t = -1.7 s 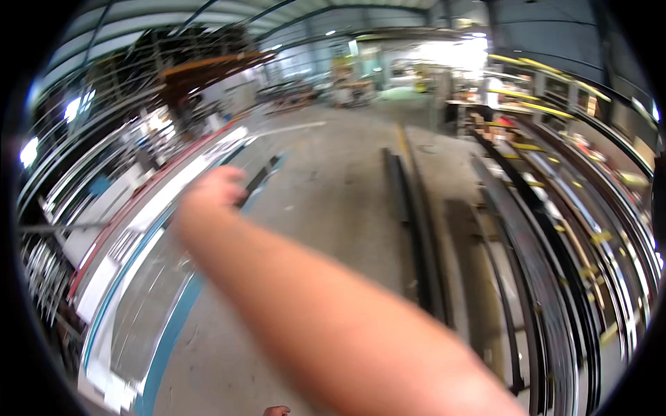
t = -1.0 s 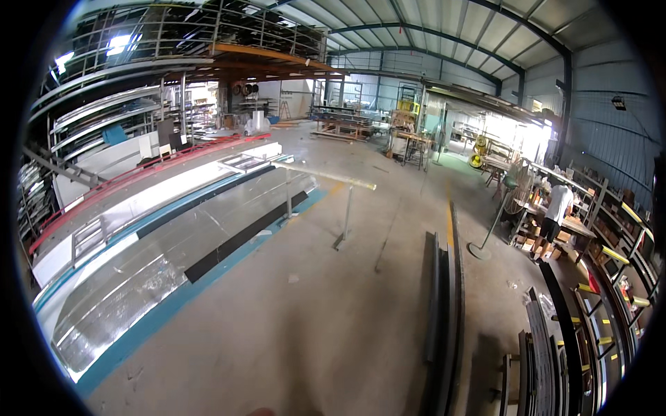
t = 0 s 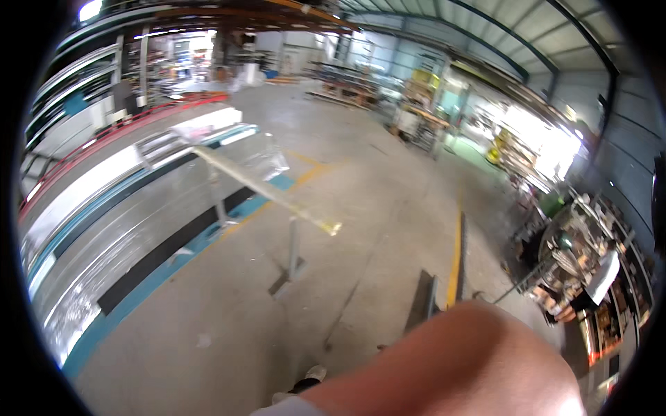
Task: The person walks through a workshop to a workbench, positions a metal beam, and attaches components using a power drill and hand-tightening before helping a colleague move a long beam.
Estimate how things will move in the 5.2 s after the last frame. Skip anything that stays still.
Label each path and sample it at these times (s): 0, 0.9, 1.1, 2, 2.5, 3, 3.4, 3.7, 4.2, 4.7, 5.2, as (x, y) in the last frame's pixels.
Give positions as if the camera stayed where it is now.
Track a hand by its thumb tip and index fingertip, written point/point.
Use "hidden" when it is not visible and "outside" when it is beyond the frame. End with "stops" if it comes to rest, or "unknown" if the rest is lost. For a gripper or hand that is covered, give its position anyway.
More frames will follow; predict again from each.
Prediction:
left hand: (347, 406)/(345, 403) (463, 202)/(462, 202) (436, 184)/(436, 186) (373, 164)/(371, 166) (393, 155)/(391, 158) (407, 156)/(405, 159) (420, 156)/(419, 157) (432, 153)/(430, 155) (442, 154)/(440, 155) (449, 153)/(448, 154) (468, 145)/(467, 147)
right hand: (366, 362)/(364, 357) (401, 213)/(400, 216) (409, 206)/(408, 210) (422, 161)/(421, 164) (427, 176)/(427, 179) (442, 171)/(442, 173) (452, 151)/(453, 153) (456, 165)/(456, 167) (466, 165)/(466, 166) (473, 149)/(472, 150) (481, 161)/(481, 163)

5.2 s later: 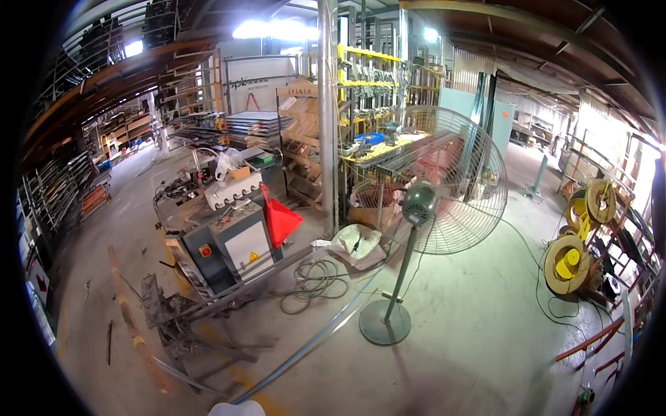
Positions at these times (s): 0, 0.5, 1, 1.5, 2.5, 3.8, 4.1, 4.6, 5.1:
left hand: (378, 392)/(375, 392) (365, 404)/(358, 408) (437, 317)/(431, 324) (449, 270)/(447, 277) (429, 215)/(433, 218) (456, 197)/(457, 202) (454, 213)/(454, 217) (443, 209)/(443, 212) (440, 208)/(440, 212)
right hand: outside (514, 368)/(512, 372) (510, 299)/(510, 303) (493, 266)/(489, 275) (464, 194)/(465, 198) (425, 161)/(421, 160) (417, 157)/(413, 156) (387, 146)/(387, 143) (390, 142)/(390, 141)

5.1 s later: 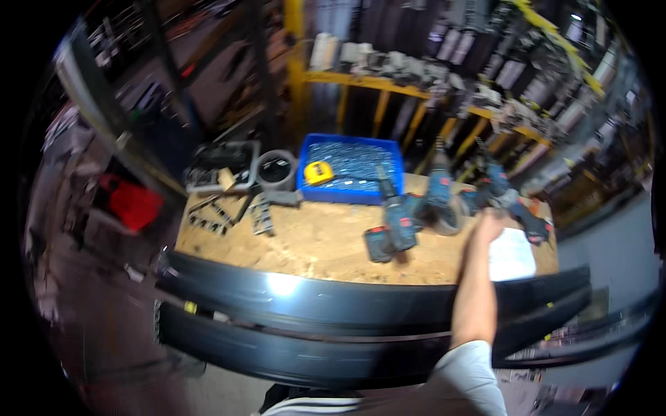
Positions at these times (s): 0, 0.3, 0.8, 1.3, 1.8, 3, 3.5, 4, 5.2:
blue and black cordless drill: (489, 185) (521, 193) (520, 257) (253, 299) (313, 235) stops
short aluminum profile piece: (158, 321) (158, 321) (158, 321) (158, 321) (158, 321) (162, 310) (165, 309) (160, 305) (168, 312)
left hand: outside (223, 412)/(225, 410) (177, 376)/(181, 376) (174, 311)/(179, 313) (169, 315)/(177, 319) (188, 330)/(193, 328) (183, 327)/(189, 325) (177, 329)/(177, 318) (181, 325)/(188, 321)
right hand: (492, 212)/(497, 209) (509, 196)/(511, 203) (550, 259)/(556, 239) (285, 288)/(292, 282) (322, 225)/(336, 220) (179, 327)/(180, 301) (182, 312)/(189, 316) (180, 311)/(186, 318) (294, 280)/(315, 281)

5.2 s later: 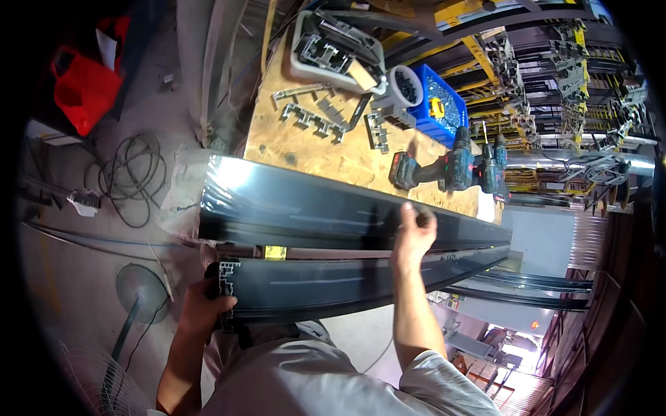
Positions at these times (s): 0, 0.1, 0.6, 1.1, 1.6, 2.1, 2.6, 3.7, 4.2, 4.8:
blue and black cordless drill: (442, 168) (442, 168) (462, 168) (339, 317) (309, 311) (295, 309) (283, 304) (274, 307) (279, 305) (269, 301)
short aluminum profile piece: (225, 294) (226, 294) (223, 290) (241, 292) stops
left hand: (234, 300)/(233, 288) (232, 301)/(231, 286) (230, 300)/(220, 286) (251, 299)/(249, 294) (252, 302)/(250, 292) (252, 302)/(252, 289) (251, 302)/(251, 293) (254, 305)/(253, 289) (252, 303)/(253, 289) (257, 306)/(255, 290)
right hand: (405, 206)/(416, 205) (424, 187)/(442, 181) (445, 158)/(450, 150) (344, 353)/(321, 283) (313, 352)/(288, 283) (306, 346)/(275, 275) (298, 336)/(263, 269) (277, 331)/(254, 271) (279, 336)/(260, 266) (276, 324)/(247, 266)

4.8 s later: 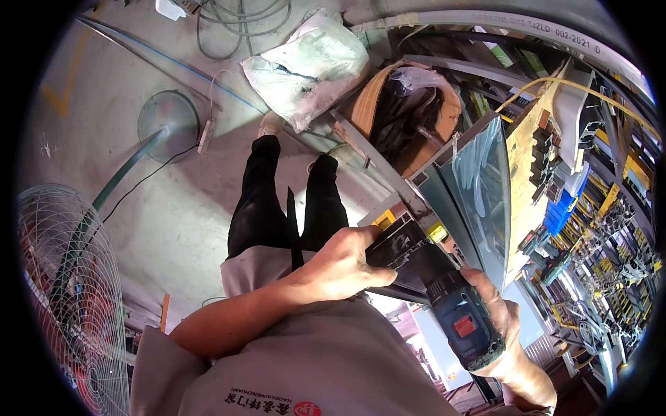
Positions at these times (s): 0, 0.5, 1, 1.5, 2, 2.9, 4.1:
blue and black cordless drill: (458, 310) (459, 310) (459, 305) (457, 303) (470, 374) (376, 367) (391, 378)
left hand: (387, 276)/(386, 250) (388, 275)/(386, 252) (389, 273)/(385, 252) (389, 274)/(387, 253) (387, 264)/(375, 248) (391, 257)/(374, 243) (393, 263)/(372, 245)
right hand: (446, 331)/(467, 271) (443, 332)/(465, 271) (444, 334)/(468, 268) (448, 323)/(466, 263) (447, 389)/(487, 340) (372, 384)/(388, 346) (380, 393)/(406, 352)

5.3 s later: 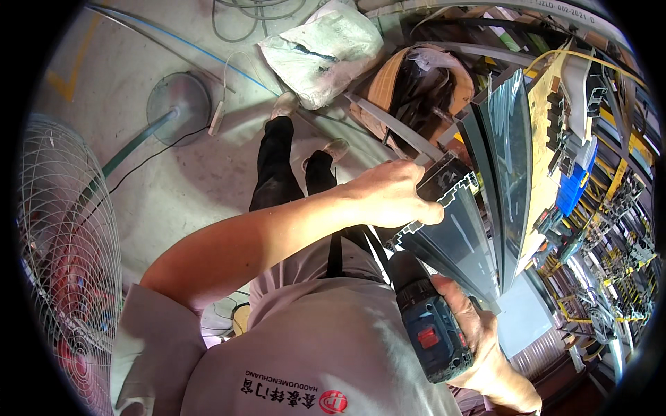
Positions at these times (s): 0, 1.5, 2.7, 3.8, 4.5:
blue and black cordless drill: (429, 320) (426, 319) (424, 309) (562, 284) (558, 208)
short aluminum profile piece: (432, 201) (432, 200) (434, 200) (392, 189) (354, 173)
left hand: (433, 215)/(408, 201) (432, 215)/(407, 201) (438, 217)/(412, 203) (397, 204)/(385, 179) (369, 173)/(358, 164)
right hand: (421, 345)/(439, 280) (422, 343)/(437, 270) (421, 332)/(430, 260) (551, 281)/(560, 273) (555, 200)/(561, 199)

